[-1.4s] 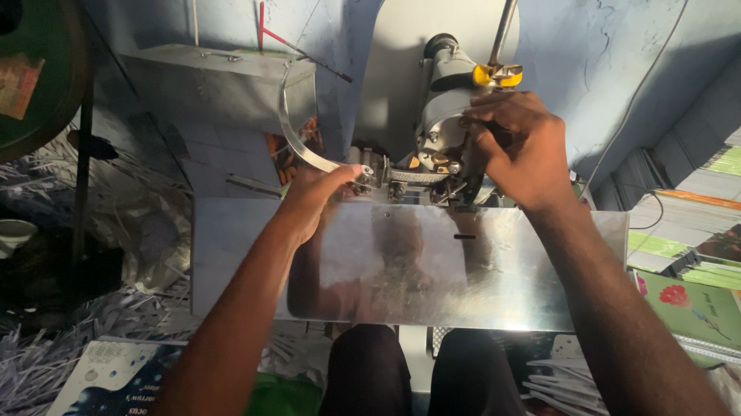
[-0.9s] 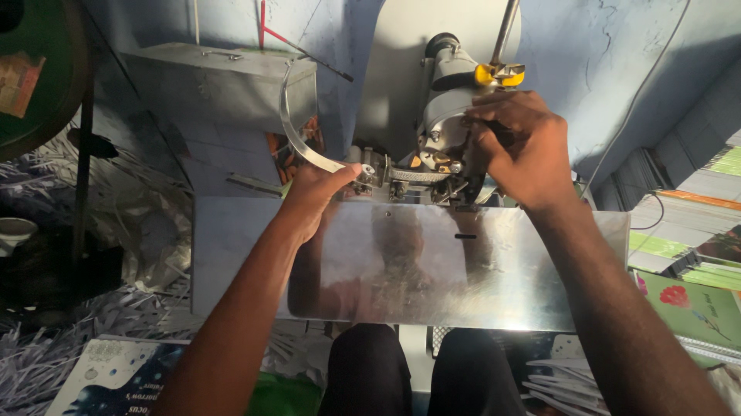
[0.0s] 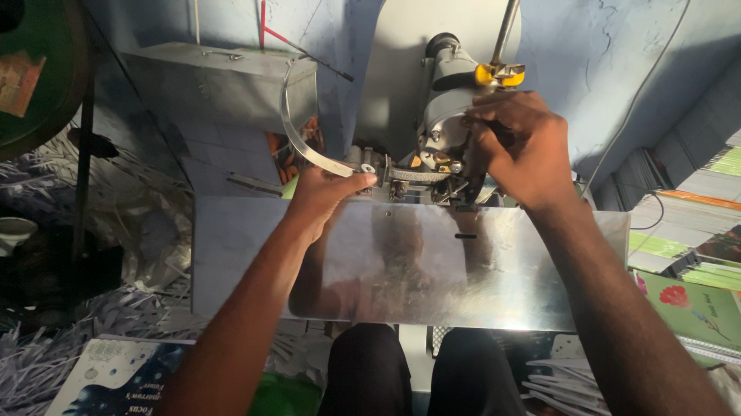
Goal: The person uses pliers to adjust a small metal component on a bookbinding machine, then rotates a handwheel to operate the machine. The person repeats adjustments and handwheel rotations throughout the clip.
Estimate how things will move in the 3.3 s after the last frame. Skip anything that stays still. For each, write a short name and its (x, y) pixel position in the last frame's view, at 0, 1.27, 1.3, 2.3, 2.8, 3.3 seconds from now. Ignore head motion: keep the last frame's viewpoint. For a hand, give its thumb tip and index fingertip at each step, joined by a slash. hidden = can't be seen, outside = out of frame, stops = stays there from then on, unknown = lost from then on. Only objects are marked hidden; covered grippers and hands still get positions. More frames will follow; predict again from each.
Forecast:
left hand: (370, 178)/(362, 168) (356, 171)/(359, 168) (356, 171)/(359, 168) (368, 179)/(365, 174) stops
right hand: (484, 132)/(474, 114) (484, 133)/(474, 115) (485, 133)/(474, 115) (482, 150)/(464, 114) stops

